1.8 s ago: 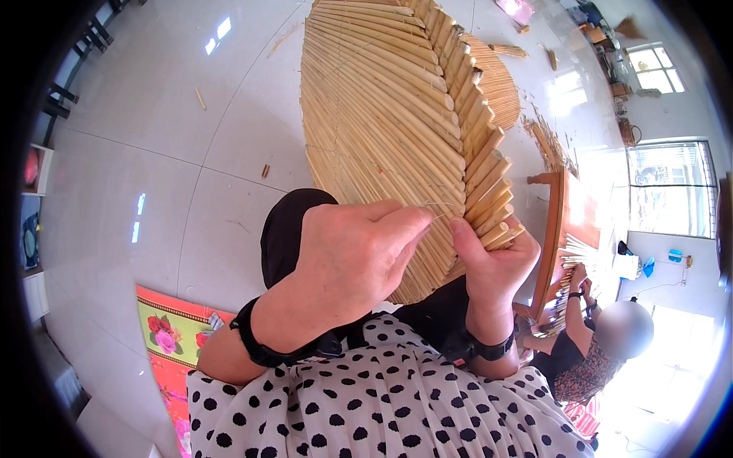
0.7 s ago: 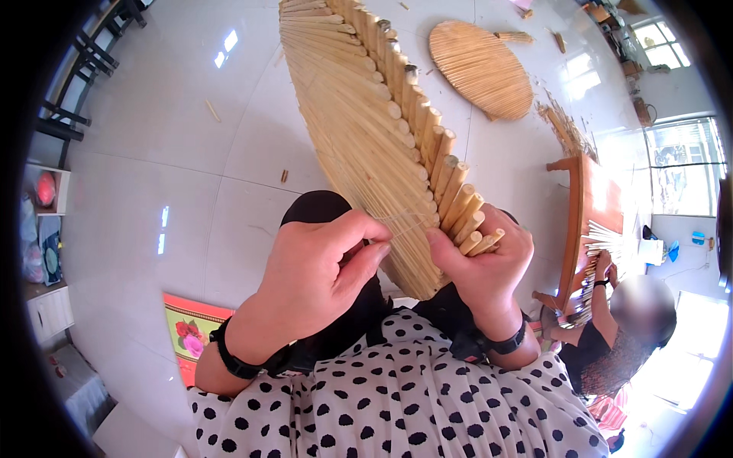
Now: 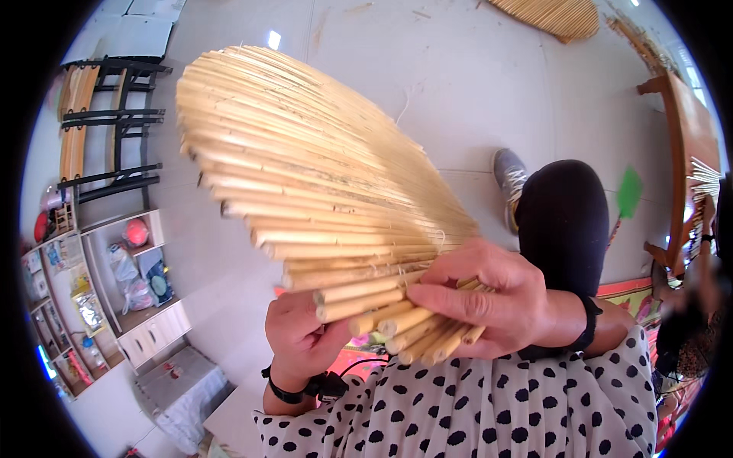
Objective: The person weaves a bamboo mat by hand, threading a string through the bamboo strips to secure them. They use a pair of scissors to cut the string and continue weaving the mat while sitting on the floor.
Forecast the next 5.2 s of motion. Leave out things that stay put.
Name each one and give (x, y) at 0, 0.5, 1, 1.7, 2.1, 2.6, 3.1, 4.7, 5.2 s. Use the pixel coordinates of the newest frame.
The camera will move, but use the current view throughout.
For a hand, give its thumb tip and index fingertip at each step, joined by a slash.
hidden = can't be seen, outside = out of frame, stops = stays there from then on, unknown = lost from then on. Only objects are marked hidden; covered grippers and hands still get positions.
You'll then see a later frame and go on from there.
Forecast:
round woven bamboo mat: (332, 189) (317, 219) (321, 225) (323, 215) (327, 212) (334, 193) (372, 176) (331, 234) (299, 238)
needle with white string: hidden hidden hidden hidden hidden (382, 290) (441, 252) hidden (356, 297)
left hand: (354, 310)/(355, 299) (336, 339)/(335, 326) (340, 346)/(336, 334) (335, 343)/(338, 329) (345, 342)/(342, 323) (371, 296)/(369, 280) (430, 250)/(416, 244) (317, 369)/(332, 343) (285, 312)/(270, 297)
right hand: (429, 336)/(413, 292) (436, 343)/(405, 312) (436, 344)/(410, 310) (436, 349)/(407, 309) (435, 352)/(409, 311) (453, 303)/(434, 267) (479, 279)/(477, 232) (455, 341)/(420, 311) (426, 273)/(414, 252)

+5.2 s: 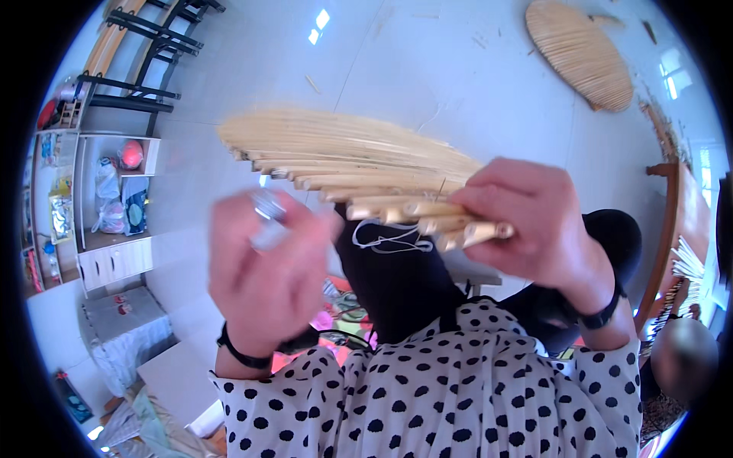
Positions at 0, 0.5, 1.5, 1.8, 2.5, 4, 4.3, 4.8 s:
round woven bamboo mat: (361, 166) (452, 168) (488, 156) (488, 147) (473, 198) (496, 190) (485, 198) (501, 197)
needle with white string: (395, 238) (528, 189) hidden hidden hidden hidden hidden hidden
left hand: (323, 229)/(328, 199) (402, 231)/(407, 196) (550, 235)/(559, 202) (559, 288)/(576, 248) (461, 89)/(501, 38) (501, 112)/(504, 80) (493, 119)/(498, 84) (522, 117)/(520, 81)
right hand: (465, 232)/(465, 205) (548, 136)/(561, 88) (587, 117)/(584, 104) (585, 175)/(594, 130) (545, 226)/(562, 206) (573, 240)/(583, 242) (560, 251)/(570, 253) (575, 249)/(582, 253)

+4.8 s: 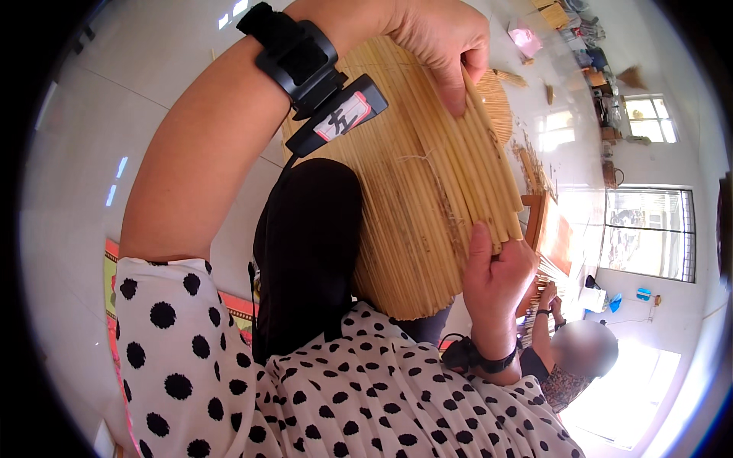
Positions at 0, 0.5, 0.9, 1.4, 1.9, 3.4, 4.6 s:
round woven bamboo mat: (412, 177) (399, 143) (401, 146) (403, 158) (404, 150) (410, 143) (410, 143)
needle with white string: hidden hidden hidden hidden hidden (457, 179) (335, 123)
dark metal pliers: hidden hidden hidden hidden hidden (429, 207) (336, 166)
left hand: (451, 115)/(453, 91) (423, 171)/(436, 143) (454, 216)/(468, 203) (228, 129)/(223, 103) (223, 314)/(220, 318) (410, 255)/(400, 251) (352, 231)/(339, 240)
right hand: (475, 225)/(479, 230) (483, 209)/(483, 219) (480, 211)/(481, 220) (505, 206)/(503, 229) (522, 190)/(518, 209) (483, 185)/(490, 204) (488, 183)/(494, 203)

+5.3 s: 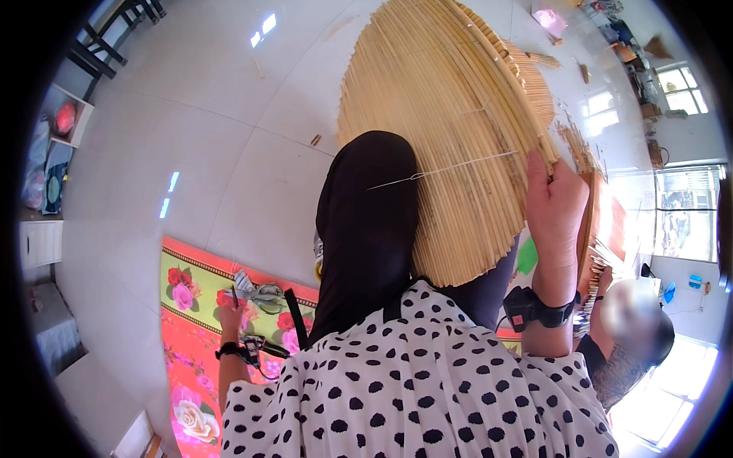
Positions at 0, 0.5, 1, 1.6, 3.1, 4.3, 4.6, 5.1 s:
round woven bamboo mat: (447, 132) (444, 131) (437, 119) (459, 127) (404, 114) (418, 118) (415, 120) (409, 113)
needle with white string: (410, 177) (410, 177) (482, 172) (436, 98) (265, 98) (439, 122) hidden hidden
left hand: (245, 306)/(240, 310) (326, 193)/(323, 173) (476, 181)/(472, 162) (417, 22)/(421, 35) (211, 46)/(223, 74) (440, 94)/(402, 118) (447, 188)/(444, 156) (420, 240)/(434, 175)
right hand: (527, 152)/(535, 172) (526, 158)/(534, 180) (521, 166)/(527, 183) (516, 173)/(523, 185) (457, 276)/(438, 182) (465, 275)/(454, 176) (463, 280)/(451, 183) (459, 285)/(442, 190)

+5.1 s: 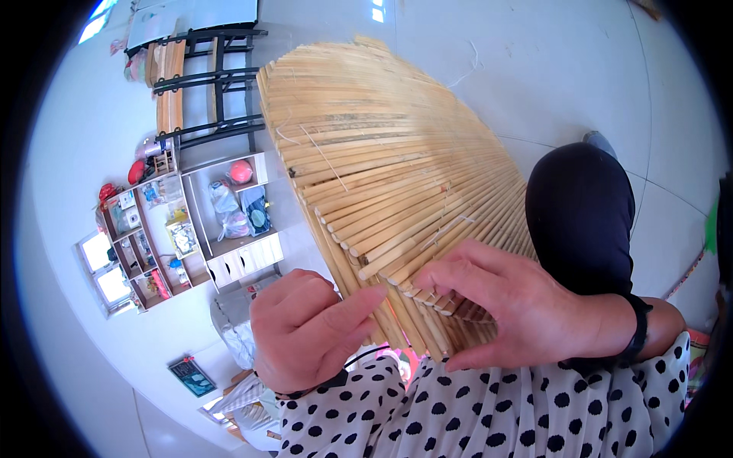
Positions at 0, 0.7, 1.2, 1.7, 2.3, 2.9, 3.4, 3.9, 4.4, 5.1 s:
round woven bamboo mat: (389, 183) (396, 186) (398, 188) (400, 188) (400, 183) (381, 203) (384, 212) (375, 239) (364, 259) (450, 179)
needle with white string: hidden hidden hidden hidden hidden hidden (339, 283) (324, 334) (387, 285) (428, 216)
left hand: (379, 335)/(378, 288) (386, 348)/(406, 289) (389, 345)/(400, 291) (393, 346)/(402, 293) (396, 338)/(397, 281) (401, 334)/(389, 280) (362, 312)/(330, 241) (327, 359)/(300, 315) (333, 307)/(339, 267) (415, 228)/(410, 215)
right hand: (453, 363)/(423, 281) (450, 362)/(426, 278) (451, 359)/(421, 279) (451, 360)/(418, 280) (455, 356)/(422, 271) (455, 350)/(422, 280) (452, 342)/(425, 276) (462, 366)/(435, 333) (468, 390)/(455, 386) (519, 293)/(520, 228)

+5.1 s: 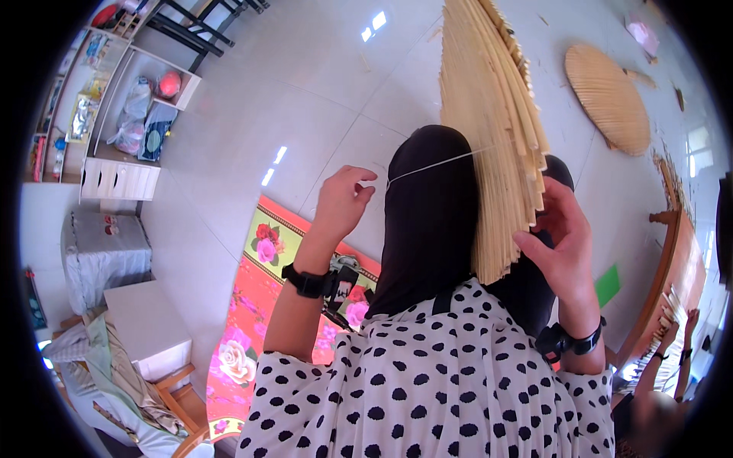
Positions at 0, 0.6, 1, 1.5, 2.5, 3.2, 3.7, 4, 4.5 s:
round woven bamboo mat: (498, 132) (491, 130) (491, 124) (466, 116) (434, 126) (401, 156) (397, 165) stops
needle with white string: (389, 183) (397, 193) (388, 193) (377, 183) (304, 262) (349, 220) (356, 225) stops
left hand: (370, 189)/(372, 175) (385, 204)/(387, 193) (386, 201)/(386, 198) (340, 200)/(344, 193) (272, 228)/(282, 228) (340, 214)/(345, 204) (336, 232)/(343, 223) (333, 241)/(342, 230) (331, 244)/(342, 230)
right hand: (515, 236)/(531, 182) (527, 238)/(543, 182) (512, 235)/(530, 183) (479, 240)/(496, 187) (430, 262)/(443, 210) (400, 283)/(394, 250) (407, 272)/(398, 250) stops

